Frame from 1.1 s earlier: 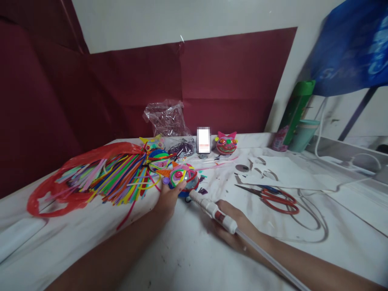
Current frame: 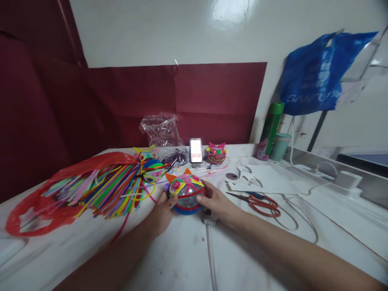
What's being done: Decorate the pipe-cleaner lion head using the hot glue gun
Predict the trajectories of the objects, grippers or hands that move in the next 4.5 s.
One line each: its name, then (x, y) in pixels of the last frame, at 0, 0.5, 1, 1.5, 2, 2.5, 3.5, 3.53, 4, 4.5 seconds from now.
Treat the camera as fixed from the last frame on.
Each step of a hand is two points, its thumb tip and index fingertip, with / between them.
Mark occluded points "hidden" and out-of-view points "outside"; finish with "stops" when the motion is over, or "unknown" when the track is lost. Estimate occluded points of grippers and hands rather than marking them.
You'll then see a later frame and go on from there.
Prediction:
pipe-cleaner lion head with orange ears: (187, 193) (194, 187) (194, 186) (197, 185) (199, 181) (199, 180) (185, 178) (183, 179) (165, 176) hidden
white hot glue gun: (209, 215) (209, 215) (209, 215) (209, 215) (209, 215) (209, 215) (209, 215) (209, 215) (209, 215) (235, 172)
left hand: (175, 192)/(178, 182) (177, 194)/(178, 194) (180, 200)/(181, 202) (171, 194)/(169, 196) (167, 189)/(168, 187) (164, 188)/(163, 184) (167, 185)/(172, 176) (167, 188)/(174, 176) (162, 180)/(165, 171) unknown
right hand: (196, 197)/(193, 181) (195, 191)/(201, 175) (190, 197)/(206, 174) (202, 185)/(202, 181) (206, 183)/(205, 174) (203, 190)/(210, 168) (189, 196)/(199, 163) (185, 198)/(196, 164) (219, 214)/(220, 206) (249, 186)/(245, 182)

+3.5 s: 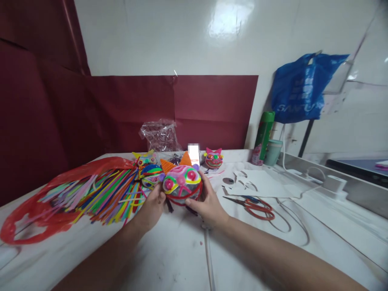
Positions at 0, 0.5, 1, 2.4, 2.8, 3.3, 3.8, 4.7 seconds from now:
pipe-cleaner lion head with orange ears: (182, 183) (165, 180) hidden (199, 193) (198, 192) (199, 189) (195, 188) (198, 181)
white hot glue gun: (205, 223) (205, 223) (232, 176) (237, 182) stops
left hand: (168, 192)/(173, 180) (162, 184)/(165, 176) unknown
right hand: (185, 201)/(195, 168) (217, 218)/(218, 209) (246, 190)/(242, 186) (211, 192)/(204, 195) (211, 193)/(205, 191) (212, 192)/(208, 190) (197, 196)/(203, 177) (208, 184)/(204, 177)

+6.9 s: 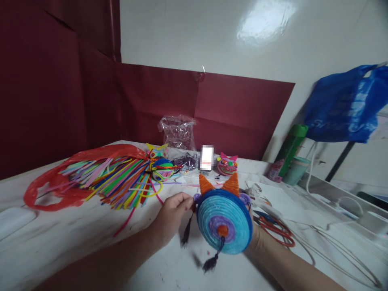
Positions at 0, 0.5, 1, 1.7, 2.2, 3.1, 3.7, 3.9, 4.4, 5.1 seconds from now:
pipe-cleaner lion head with orange ears: (224, 218) (222, 214) (221, 184) (202, 209) (213, 189) (192, 199) (202, 194) (206, 190) (193, 196) (192, 197)
left hand: (193, 198)/(194, 208) (185, 197)/(187, 205) (168, 183)/(169, 190) (187, 191)/(185, 193) (178, 186)/(177, 194) (190, 199)/(183, 182) (200, 205)/(194, 188) (201, 212)/(195, 191) (195, 209)/(185, 183) (199, 212)/(180, 178)
right hand: (244, 201)/(206, 202) (245, 202)/(212, 199) (238, 184)/(221, 182) (203, 225)/(205, 189) (210, 198)/(222, 177) (202, 206)/(207, 189) (212, 207)/(208, 186) (215, 201)/(211, 185) (212, 197)/(212, 186) (211, 208)/(213, 212)

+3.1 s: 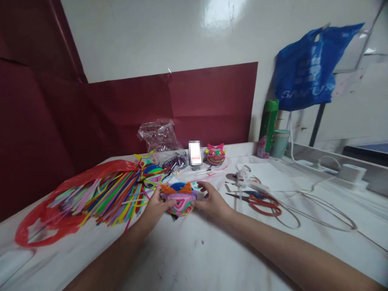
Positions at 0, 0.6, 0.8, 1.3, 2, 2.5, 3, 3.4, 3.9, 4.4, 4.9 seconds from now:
pipe-cleaner lion head with orange ears: (180, 199) (185, 192) (188, 187) (180, 195) (179, 196) (173, 189) (177, 192) (180, 194) (174, 190) (172, 188) (177, 193)
left hand: (176, 199)/(170, 185) (184, 203)/(179, 188) (186, 209)/(180, 190) (181, 207)/(172, 185) (187, 209)/(166, 182) (175, 198)/(163, 182) (178, 200)/(168, 184) (182, 205)/(172, 185) (176, 198)/(164, 185) (170, 194)/(167, 190) (175, 197)/(173, 193)
right hand: (190, 203)/(194, 185) (192, 202)/(190, 182) (195, 196)/(194, 181) (193, 192)/(195, 182) (196, 203)/(198, 206) (207, 184)/(209, 187) (197, 192)/(194, 193) (199, 189)/(199, 193) (225, 162)/(229, 170) (199, 190)/(201, 193) (192, 204)/(197, 206)

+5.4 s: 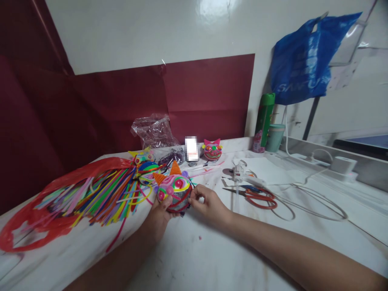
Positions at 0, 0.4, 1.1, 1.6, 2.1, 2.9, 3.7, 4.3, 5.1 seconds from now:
pipe-cleaner lion head with orange ears: (174, 192) (174, 191) (178, 195) (187, 189) (193, 182) (181, 194) (203, 148) (219, 140) (214, 144)
left hand: (172, 195)/(170, 188) (172, 196)/(170, 188) (179, 211)/(165, 182) (182, 206)/(178, 198) unknown
right hand: (190, 201)/(194, 204) (191, 200)/(194, 203) (192, 213)/(183, 183) (191, 198)/(191, 180) (198, 181)/(200, 173) (191, 203)/(185, 183) (221, 153)/(219, 148) (233, 146)/(230, 146) (230, 151)/(226, 153)

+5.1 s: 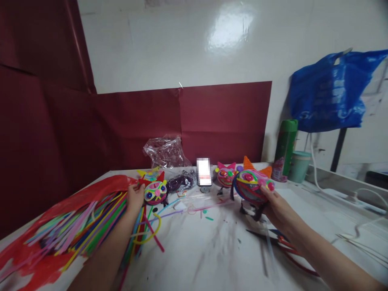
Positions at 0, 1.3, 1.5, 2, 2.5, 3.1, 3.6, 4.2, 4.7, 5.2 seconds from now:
pipe-cleaner lion head with orange ears: (253, 185) (227, 181) (227, 182) (215, 190) (215, 190) (208, 189) (200, 188) (198, 205) (212, 204) (218, 204)
left hand: (146, 184)/(142, 186) (157, 206)/(157, 192) (162, 214)/(160, 200) (183, 255)/(175, 273) (188, 263)/(179, 274) (182, 279)/(182, 286) (173, 257)/(175, 242) (138, 227)/(141, 233) unknown
right hand: (259, 185)/(252, 185) (222, 186)/(225, 179) (231, 181)/(235, 176) (278, 192)/(275, 192) (242, 204)/(239, 194) unknown

